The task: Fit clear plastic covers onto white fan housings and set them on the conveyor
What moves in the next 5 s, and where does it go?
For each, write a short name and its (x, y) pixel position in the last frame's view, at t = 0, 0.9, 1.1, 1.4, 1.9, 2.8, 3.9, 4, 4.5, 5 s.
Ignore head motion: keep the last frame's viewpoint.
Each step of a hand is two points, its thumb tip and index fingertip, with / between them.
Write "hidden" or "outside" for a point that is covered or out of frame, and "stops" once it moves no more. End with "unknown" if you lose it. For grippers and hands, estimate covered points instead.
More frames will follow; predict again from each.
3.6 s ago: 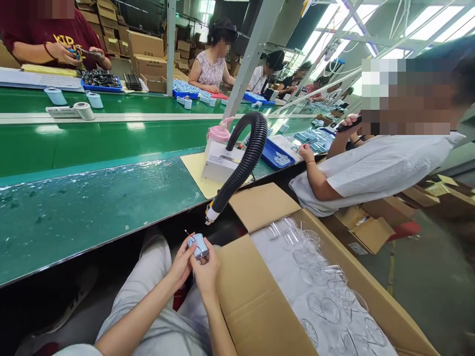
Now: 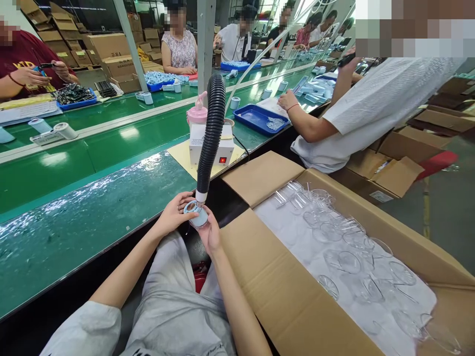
pale blue-white fan housing with wires: (196, 214) (196, 211) (198, 219) (195, 242) (223, 275) (211, 282) (196, 265) (199, 269) (196, 268) (196, 282)
clear plastic cover: (199, 218) (199, 215) (202, 221) (203, 244) (248, 305) hidden hidden hidden hidden hidden
clear plastic cover: hidden hidden hidden hidden hidden (365, 300) (204, 265) (206, 269) (207, 271) (208, 283)
left hand: (199, 214)/(194, 195) (200, 210)/(194, 192) (194, 222)/(192, 202) (188, 254)/(192, 227) (228, 258)/(225, 260) (216, 264)/(216, 273) (205, 288)/(206, 254) (204, 294)/(210, 255) (195, 285)/(204, 249) (193, 314)/(203, 258)
right hand: (208, 213)/(200, 206) (208, 210)/(200, 203) (210, 216)/(201, 209) (218, 239)/(205, 225) (235, 319)/(232, 315) (361, 271)/(367, 291) (208, 261)/(208, 274) (209, 259)/(211, 273) (207, 286)/(201, 267) (208, 299)/(205, 270)

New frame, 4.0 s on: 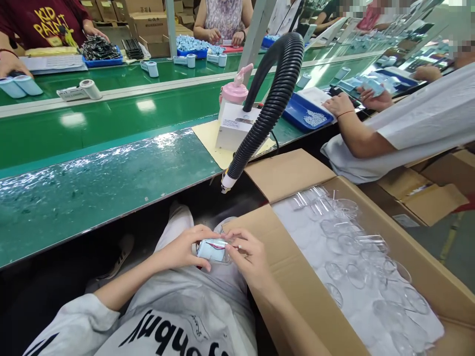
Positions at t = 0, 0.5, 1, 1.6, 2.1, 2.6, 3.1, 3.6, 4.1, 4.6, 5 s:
pale blue-white fan housing with wires: (212, 250) (211, 249) (212, 261) (210, 263) (211, 266) (210, 268) (211, 264) (210, 268) (210, 270) (204, 254) (176, 242)
clear plastic cover: (220, 251) (222, 254) (223, 265) (217, 264) (218, 268) (216, 269) (215, 265) (214, 269) (215, 271) (241, 266) (289, 275)
left hand: (214, 273)/(224, 239) (210, 264)/(220, 233) (206, 290)/(223, 241) (204, 288)/(222, 244) (203, 290)/(222, 247) (203, 290)/(222, 256) (204, 288)/(216, 240) (203, 293)/(215, 245) (201, 296)/(214, 247) (201, 275)/(208, 237) (175, 226)/(181, 232)
right hand: (225, 243)/(224, 256) (219, 268)/(216, 249) (223, 280)/(222, 252) (224, 263)/(221, 250) (227, 247)/(222, 259) (225, 242)/(206, 261) (229, 268)/(216, 255) (228, 271)/(213, 259) (226, 274)/(212, 256) (241, 280)/(241, 247) (280, 289)/(301, 262)

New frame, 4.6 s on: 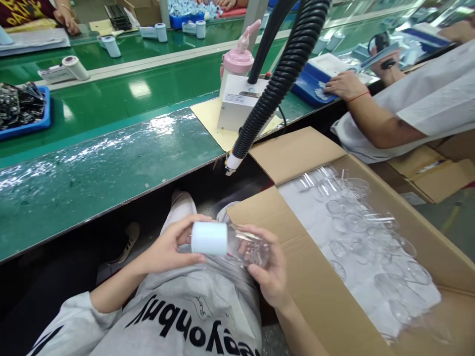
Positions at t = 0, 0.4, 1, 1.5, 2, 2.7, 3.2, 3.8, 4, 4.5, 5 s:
pale blue-white fan housing with wires: (209, 238) (180, 227) (199, 231) (231, 236) (207, 234) (214, 238) (225, 237) (226, 242) (226, 246) (226, 250) (223, 203)
clear plastic cover: (249, 248) (301, 255) (319, 277) hidden hidden hidden hidden hidden hidden hidden hidden
clear plastic cover: hidden hidden hidden hidden (352, 257) (238, 224) (236, 239) (237, 247) (236, 249) (235, 253) (229, 207)
left hand: (208, 259)/(213, 222) (178, 212)/(184, 218) (201, 220)/(203, 222) (237, 220)/(236, 227) (210, 212)/(213, 221) (226, 231)/(228, 234) (228, 260)/(239, 229) (228, 266)/(238, 223) (226, 273)/(239, 227) (220, 276)/(239, 230) (225, 208)/(223, 187)
right hand: (249, 262)/(248, 229) (291, 269)/(315, 242) (320, 289)/(336, 264) outside (357, 233)/(359, 251) (240, 240)/(227, 229) (242, 230)/(243, 245) (235, 262)/(236, 236) (235, 267)/(236, 237) (241, 269)/(236, 237) (235, 209)/(232, 202)

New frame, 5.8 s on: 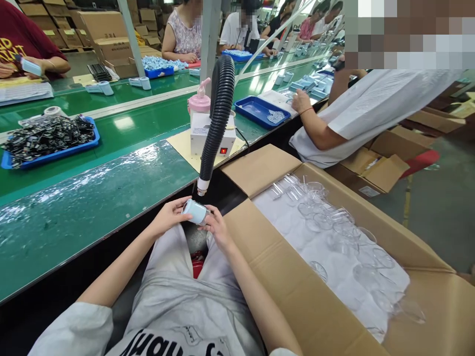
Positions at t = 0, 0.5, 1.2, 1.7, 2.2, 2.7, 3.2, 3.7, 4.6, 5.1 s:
pale blue-white fan housing with wires: (194, 212) (197, 237) (177, 244) (190, 258) (189, 252) (192, 262) (194, 259) (196, 266) (197, 273) (197, 270)
clear plastic cover: (200, 215) outside hidden hidden hidden hidden hidden hidden hidden hidden
clear plastic cover: hidden hidden (377, 272) (308, 263) (210, 251) (202, 262) (208, 262) (209, 267) (202, 274) (202, 271)
left hand: (194, 216)/(193, 199) (201, 224)/(202, 225) (180, 231)/(186, 229) (196, 239)/(200, 248) (200, 257)/(200, 245) (196, 283)/(205, 248) (196, 277)/(202, 243) (193, 293)/(204, 247) (189, 302)/(203, 251) (191, 291)/(201, 253)
right hand: (202, 216)/(203, 208) outside (371, 252)/(368, 259) (320, 250)/(294, 255) (202, 261)/(201, 263) (206, 245)/(212, 261) (204, 277)/(199, 258) (206, 281)/(204, 256) (210, 251)/(205, 263) (209, 250)/(204, 271)

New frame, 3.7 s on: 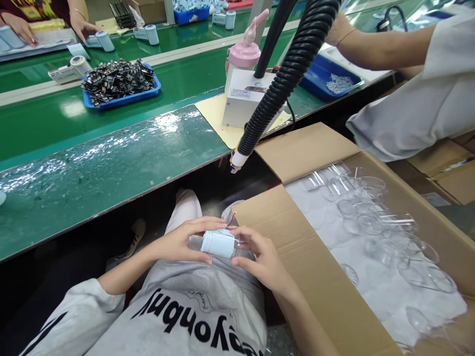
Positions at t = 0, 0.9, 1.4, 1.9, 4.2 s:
pale blue-white fan housing with wires: (218, 243) (219, 248) (217, 242) (225, 237) (85, 94)
clear plastic cover: (232, 246) (225, 250) (223, 243) (228, 238) (86, 96)
left hand: (214, 267)/(230, 227) (210, 275)/(229, 231) (213, 266)/(226, 232) (214, 269)/(228, 226) (148, 176)/(163, 187)
right hand: (229, 260)/(228, 235) (237, 232)/(227, 242) (234, 230)/(223, 248) (232, 264)/(227, 230) unknown

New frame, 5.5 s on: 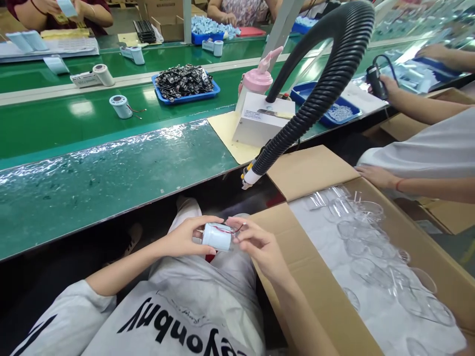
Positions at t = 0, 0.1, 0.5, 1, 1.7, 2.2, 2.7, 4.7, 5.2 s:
pale blue-white fan housing with wires: (217, 236) (215, 237) (218, 245) (217, 250) (216, 253) (216, 245) (219, 249) (125, 115) (125, 115)
clear plastic cover: (231, 236) (229, 240) (229, 248) (228, 252) (225, 255) (221, 246) (222, 250) (126, 118) (126, 118)
pale blue-white fan housing with wires: hidden hidden hidden hidden hidden hidden hidden outside (155, 215)
left hand: (218, 255)/(226, 223) (218, 252)/(224, 221) (216, 270)/(230, 226) (211, 275)/(228, 232) (209, 278)/(227, 236) (211, 263)/(221, 227) (208, 271)/(224, 229) (16, 200)/outside (157, 195)/(164, 206)
right hand: (233, 243)/(231, 243) (225, 254)/(223, 237) (225, 264)/(227, 237) (229, 261)/(226, 236) (234, 236)/(223, 248) (236, 240)/(230, 229) (224, 263)/(219, 235) unknown

